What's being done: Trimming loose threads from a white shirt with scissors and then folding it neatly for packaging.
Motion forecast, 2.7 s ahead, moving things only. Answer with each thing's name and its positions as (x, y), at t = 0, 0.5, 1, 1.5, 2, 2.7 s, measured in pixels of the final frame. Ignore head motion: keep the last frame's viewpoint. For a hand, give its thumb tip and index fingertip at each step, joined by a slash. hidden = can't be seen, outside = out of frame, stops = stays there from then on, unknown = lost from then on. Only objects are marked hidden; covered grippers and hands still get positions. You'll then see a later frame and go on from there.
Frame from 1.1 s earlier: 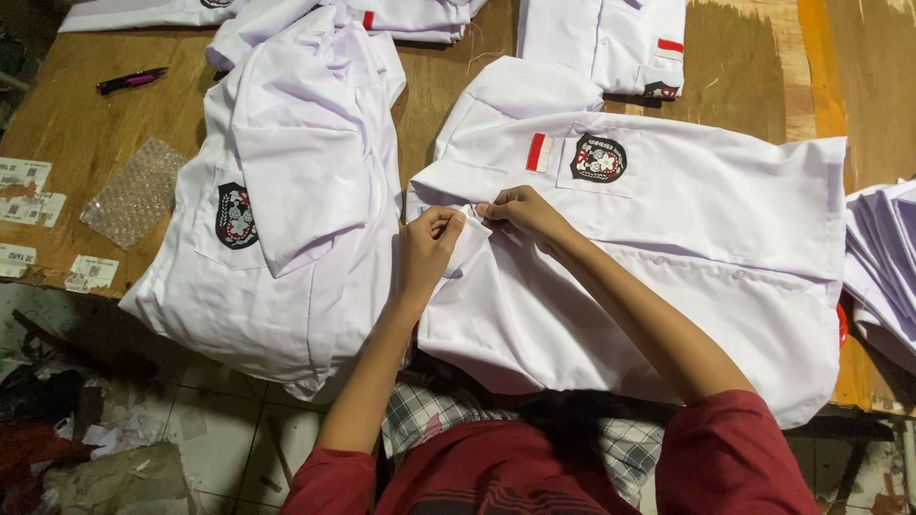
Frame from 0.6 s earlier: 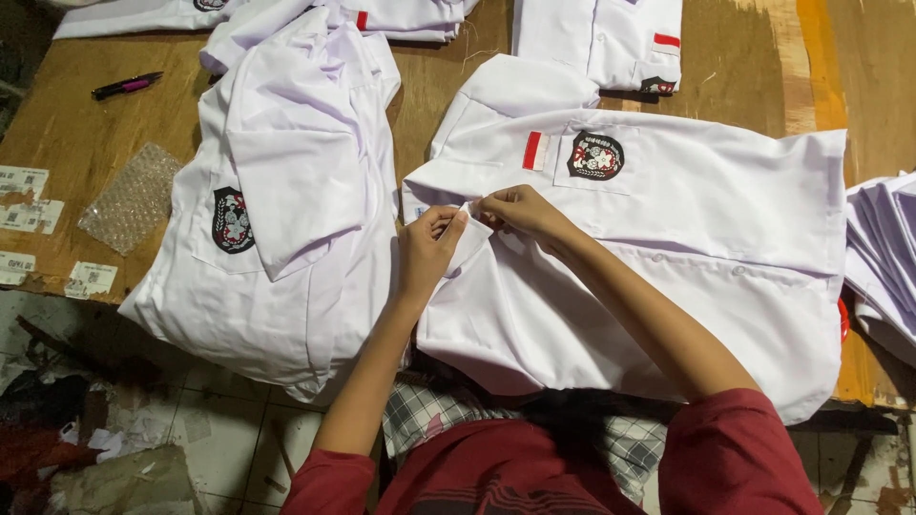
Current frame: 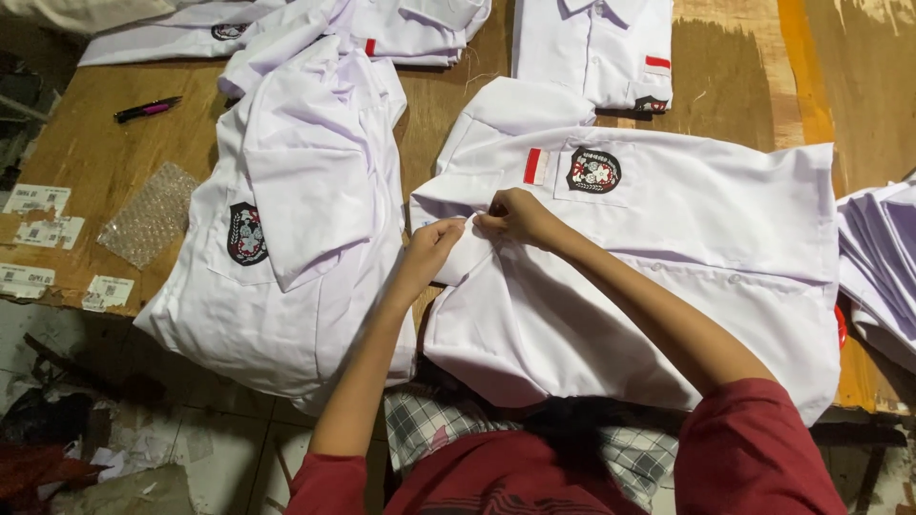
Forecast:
left hand: (459, 224)/(469, 221) (464, 220)/(448, 177) (442, 202)/(469, 174) (494, 228)/(503, 179) (493, 219)/(494, 195) (485, 217)/(488, 199)
right hand: (477, 222)/(489, 222) (480, 218)/(497, 216) (494, 212)/(499, 220) (488, 221)/(499, 224) (509, 219)/(503, 220) (506, 215)/(512, 222)

